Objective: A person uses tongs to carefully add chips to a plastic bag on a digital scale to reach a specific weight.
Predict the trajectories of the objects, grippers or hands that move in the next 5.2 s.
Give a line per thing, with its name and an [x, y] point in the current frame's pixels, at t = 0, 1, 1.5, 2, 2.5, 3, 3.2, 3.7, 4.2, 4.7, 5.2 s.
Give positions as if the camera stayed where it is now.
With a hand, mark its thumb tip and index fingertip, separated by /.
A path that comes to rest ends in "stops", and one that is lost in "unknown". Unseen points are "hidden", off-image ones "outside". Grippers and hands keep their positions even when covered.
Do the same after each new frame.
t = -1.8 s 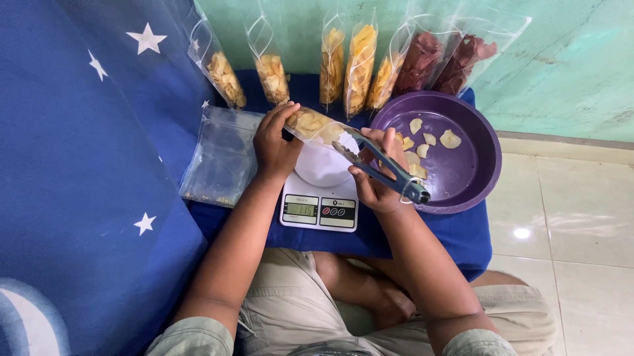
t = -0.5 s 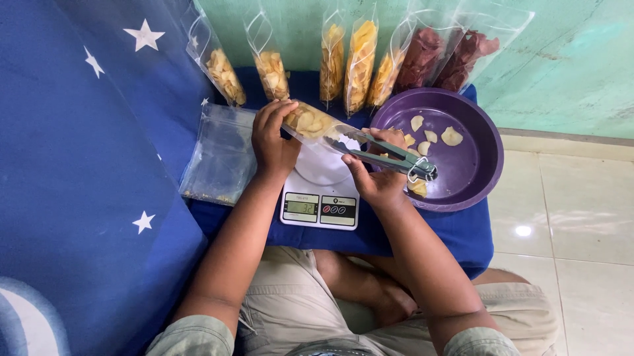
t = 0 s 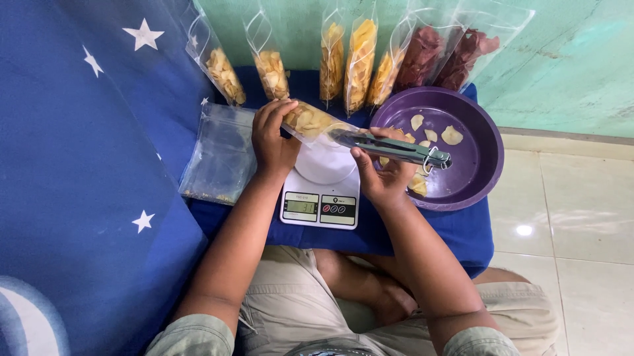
clear zip bag of yellow chips: [315, 124] [315, 111] [316, 108] [320, 118] [319, 118] [320, 118] [320, 118] [320, 119] [317, 114] [313, 113] [311, 113]
metal tongs: [391, 149] [461, 122] [431, 119] [430, 116] [427, 115] [423, 115] [421, 117] [420, 125] [433, 136] [433, 137] [399, 151]
left hand: [304, 120]/[299, 105] [306, 124]/[293, 101] [330, 145]/[312, 123] [291, 132]/[305, 112] [288, 133]/[306, 112] [303, 140]/[307, 114] [316, 143]/[308, 116] [293, 129]/[304, 141] [323, 134]/[300, 116] [294, 118]/[289, 98] [295, 113]/[288, 96]
right hand: [350, 148]/[372, 136] [430, 120]/[461, 101] [390, 122]/[452, 98] [393, 123]/[451, 93] [390, 125]/[444, 91] [387, 129]/[439, 93] [383, 131]/[433, 95] [377, 134]/[421, 103] [393, 146]/[432, 113] [398, 142]/[432, 118] [365, 150]/[394, 131]

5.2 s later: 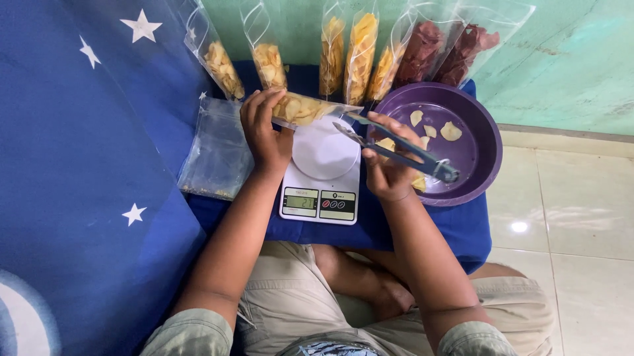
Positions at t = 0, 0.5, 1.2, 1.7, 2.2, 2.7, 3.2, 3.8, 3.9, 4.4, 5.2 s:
metal tongs: [398, 147] [370, 144] [405, 131] [451, 115] [469, 114] [449, 113] [437, 111] [429, 110] [427, 110] [403, 109] [369, 121]
left hand: [294, 110]/[287, 91] [296, 114]/[294, 95] [296, 117]/[295, 95] [300, 118]/[294, 94] [316, 121]/[295, 98] [326, 142]/[306, 121] [329, 152]/[314, 124] [321, 145]/[307, 122] [320, 145]/[307, 124] [314, 142]/[305, 132] [296, 132]/[300, 143]
right hand: [364, 146]/[393, 127] [345, 145]/[358, 120] [372, 134]/[392, 110] [436, 117]/[458, 99] [431, 113]/[475, 102] [419, 120]/[460, 95] [418, 117]/[442, 92] [415, 118]/[431, 91] [413, 118]/[428, 91] [383, 122]/[403, 88] [338, 146]/[364, 97]

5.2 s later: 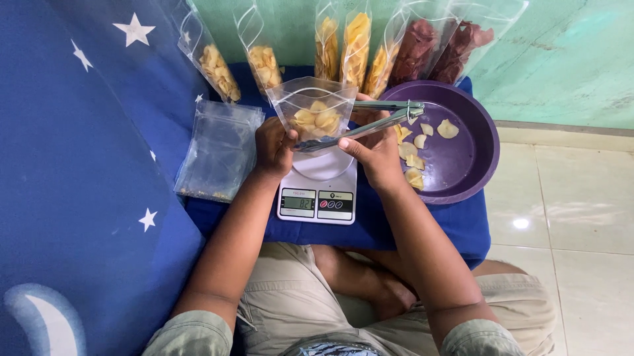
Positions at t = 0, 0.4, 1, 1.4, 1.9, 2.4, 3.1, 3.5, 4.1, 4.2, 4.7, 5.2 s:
left hand: [291, 132]/[296, 143] [297, 137]/[299, 139] [293, 136]/[300, 139] stops

